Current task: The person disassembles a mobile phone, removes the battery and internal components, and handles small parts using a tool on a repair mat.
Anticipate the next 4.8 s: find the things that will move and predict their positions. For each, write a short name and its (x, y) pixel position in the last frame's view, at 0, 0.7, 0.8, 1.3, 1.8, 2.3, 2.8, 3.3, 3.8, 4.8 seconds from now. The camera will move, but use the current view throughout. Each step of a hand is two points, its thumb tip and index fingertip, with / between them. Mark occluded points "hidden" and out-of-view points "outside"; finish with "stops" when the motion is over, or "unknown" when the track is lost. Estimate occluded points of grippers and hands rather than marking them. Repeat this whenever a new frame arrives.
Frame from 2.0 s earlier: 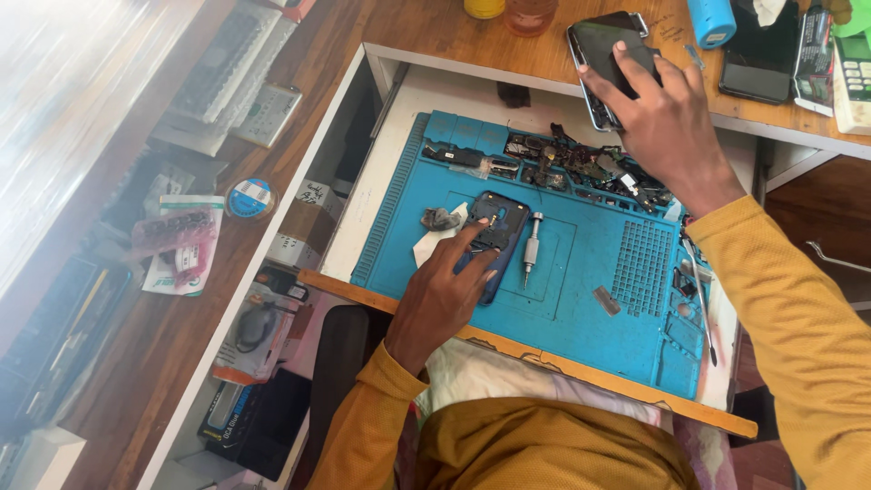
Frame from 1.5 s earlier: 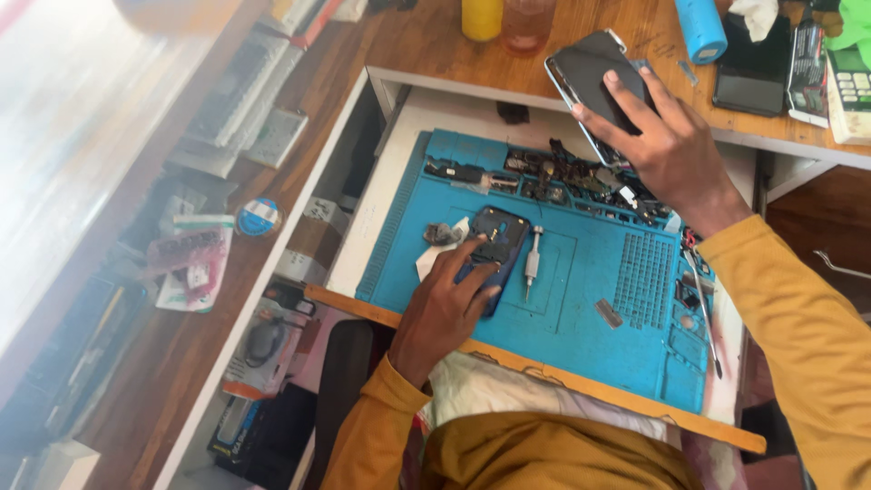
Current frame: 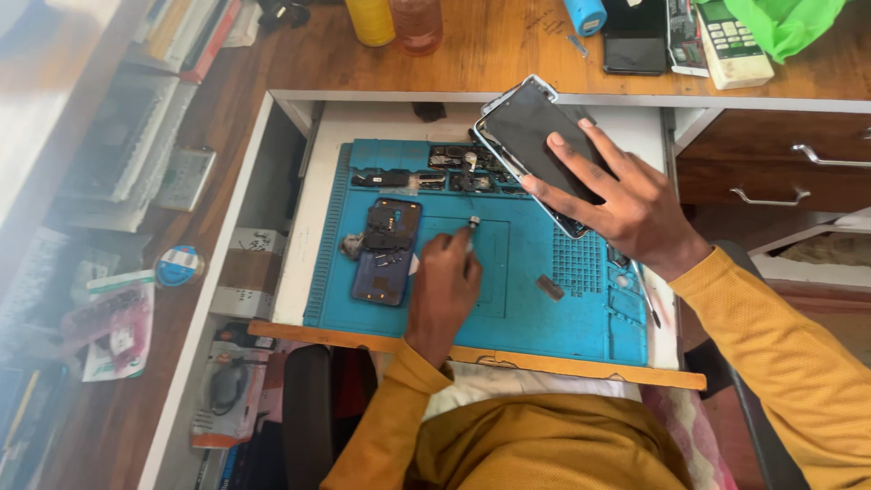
phone body with black screen and exposed circuit board: (542, 147) (467, 237) (456, 242) (466, 257) (491, 225) (533, 201) (523, 205) (481, 262) (462, 282) (472, 294)
phone mid-frame with black film flap: (528, 158) (453, 248) (445, 253) (442, 276) (466, 271) (461, 271) (462, 268) (425, 233) stops
small silver screwdriver: (470, 237) hidden hidden hidden (403, 241) stops
left hand: (472, 254)/(471, 226) (402, 245)/(455, 209) (398, 246)/(444, 212) (412, 241)/(458, 223) (426, 235)/(475, 225) (460, 240)/(452, 225) (467, 246)/(429, 222) (423, 230)/(460, 228) (437, 233)/(454, 228) (435, 237)/(469, 234)
right hand: (568, 182)/(526, 179) (503, 271)/(461, 273) (486, 286)/(444, 274) (475, 317)/(469, 234) (517, 254)/(514, 199) (573, 195)/(525, 175) (562, 193)/(519, 192) (503, 269)/(491, 241) (485, 308)/(473, 252) (486, 296)/(470, 261)

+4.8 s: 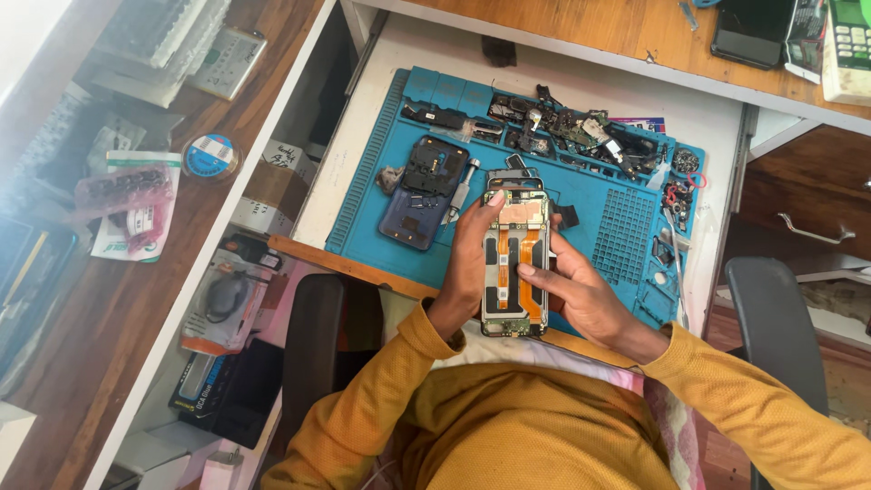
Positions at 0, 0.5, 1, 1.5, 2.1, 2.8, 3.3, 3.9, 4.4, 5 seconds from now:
phone body with black screen and exposed circuit board: (516, 263) (540, 277) (546, 276) (531, 254) (456, 210) (454, 216) (495, 240) (509, 251) (513, 247) (515, 247)
white phone battery with yellow edges: hidden hidden hidden hidden (537, 248) (549, 248) (620, 193) (553, 234) (517, 262) (518, 261)
left hand: (497, 193)/(532, 198) (521, 206)/(551, 224) (508, 212)/(545, 217) (515, 203)/(537, 199) (437, 163)/(453, 150) (450, 172)/(457, 157) (491, 194)/(505, 184) (471, 190)/(521, 185) (460, 193)/(512, 182) (457, 191)/(528, 186)
right hand: (529, 268)/(516, 228) (565, 231)/(540, 234) (567, 228)/(541, 230) (590, 218)/(540, 231) (521, 274)/(569, 197) (558, 237)/(551, 236) (617, 200)/(598, 168) (568, 235)/(576, 187) (537, 268)/(546, 195) (534, 262)/(552, 212)

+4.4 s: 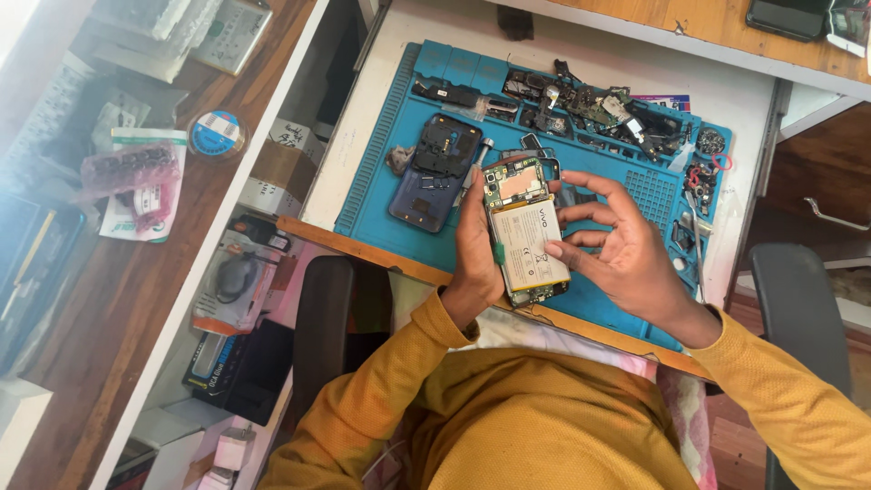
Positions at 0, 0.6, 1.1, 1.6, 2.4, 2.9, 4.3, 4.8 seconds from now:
phone body with black screen and exposed circuit board: (525, 230) (528, 229) (537, 228) (553, 247) (553, 250) (554, 252) (549, 252) (597, 215)
white phone battery with yellow edges: (529, 245) (531, 244) (537, 246) (554, 265) (553, 268) (556, 270) (552, 270) (595, 227)
left hand: (471, 173)/(526, 161) (469, 170)/(543, 166) (538, 225)/(546, 169) (557, 206)/(574, 175) (554, 197)/(572, 168) (558, 200)/(572, 171) (551, 197)/(564, 178) (549, 208)/(575, 181)
right hand: (551, 251)/(562, 175) (548, 246)/(568, 193) (558, 243)/(582, 177) (577, 218)/(571, 184) (567, 224)/(563, 193) (571, 222)/(567, 196) (564, 218)/(558, 196) (632, 175)/(618, 163)

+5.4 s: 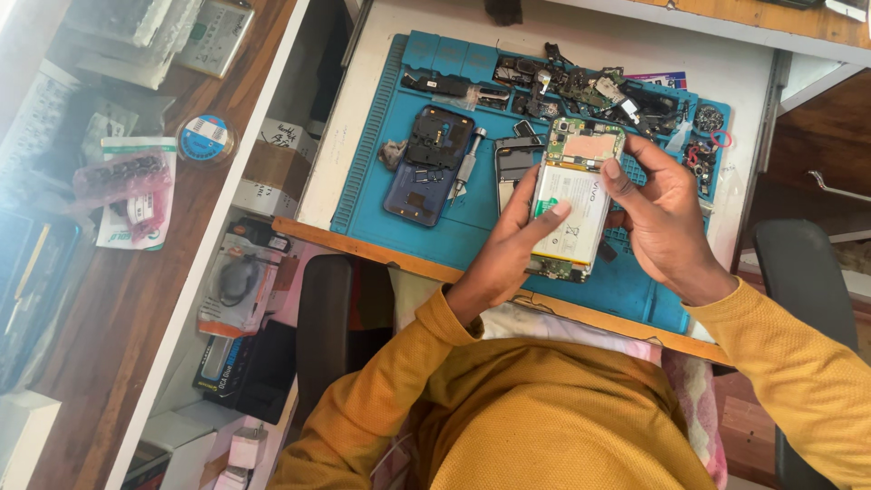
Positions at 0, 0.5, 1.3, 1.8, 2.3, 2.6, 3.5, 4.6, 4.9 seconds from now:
phone body with black screen and exposed circuit board: (573, 200) (509, 160) (510, 211) (514, 262) (528, 254) (533, 250) (527, 252) stops
white phone battery with yellow edges: (570, 214) (510, 178) (515, 229) hidden hidden hidden hidden hidden hidden
small flat brown strip: (606, 250) (591, 248) hidden hidden hidden hidden (603, 203) stops
left hand: (561, 204)/(560, 160) (506, 166)/(504, 132) (456, 172)/(530, 153) (473, 232)/(516, 172) (501, 226)/(536, 187) (523, 204)/(535, 199) (542, 206)/(541, 201) stops
right hand: (611, 168)/(598, 145) (588, 246)/(614, 225) (596, 188)/(601, 163) (573, 214)/(574, 184) (571, 217)/(573, 183) (573, 220)/(569, 200) (576, 251)/(568, 251) stops

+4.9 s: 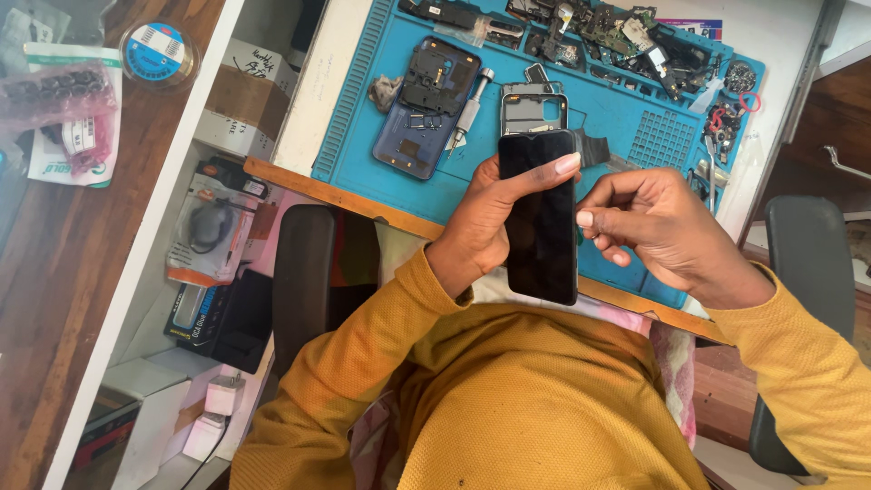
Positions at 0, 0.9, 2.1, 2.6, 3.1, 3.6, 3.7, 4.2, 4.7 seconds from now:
left hand: (562, 170)/(559, 159) (559, 175)/(554, 165) (558, 174)/(555, 166) (559, 173)/(555, 166) (556, 180)/(556, 175) (552, 190)/(556, 180) stops
right hand: (587, 219)/(584, 222) (586, 222)/(587, 225) (587, 221)/(585, 224) (586, 220)/(585, 223) (579, 233)/(579, 239) (578, 248)/(580, 249) stops

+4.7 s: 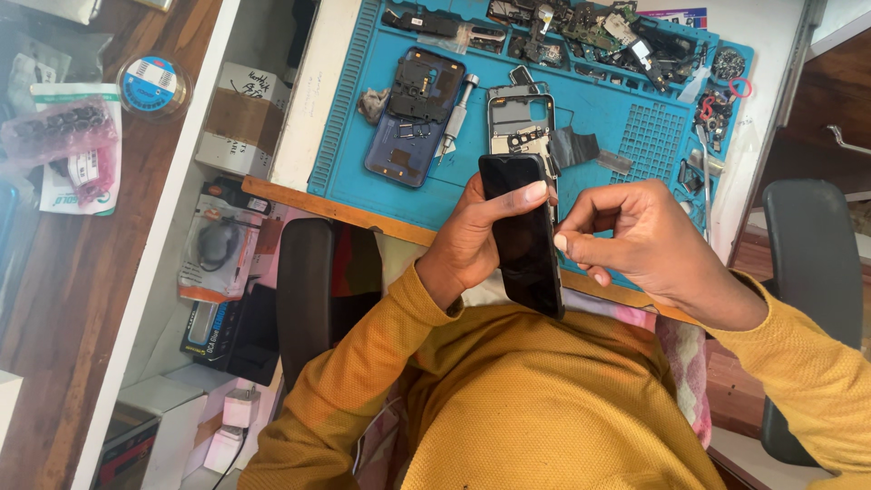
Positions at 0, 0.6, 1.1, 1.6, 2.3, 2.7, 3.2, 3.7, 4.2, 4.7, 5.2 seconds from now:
phone body with black screen and exposed circuit board: (521, 235) (521, 236) (527, 234) (528, 230) (497, 215) (508, 226) (516, 224) stops
left hand: (535, 190)/(540, 182) (535, 190)/(538, 182) (541, 189)/(544, 182) (538, 178)/(539, 172) (496, 162)/(509, 160) (514, 171)/(521, 164) (526, 175)/(525, 164) (529, 180)/(530, 172) (534, 181)/(532, 167) stops
right hand: (565, 248)/(565, 246) (564, 247)/(563, 245) (571, 242)/(568, 240) (572, 245)/(565, 237) (546, 212)/(541, 201) (545, 221)/(538, 216) (562, 227)/(552, 226) (560, 234)/(552, 229) stops

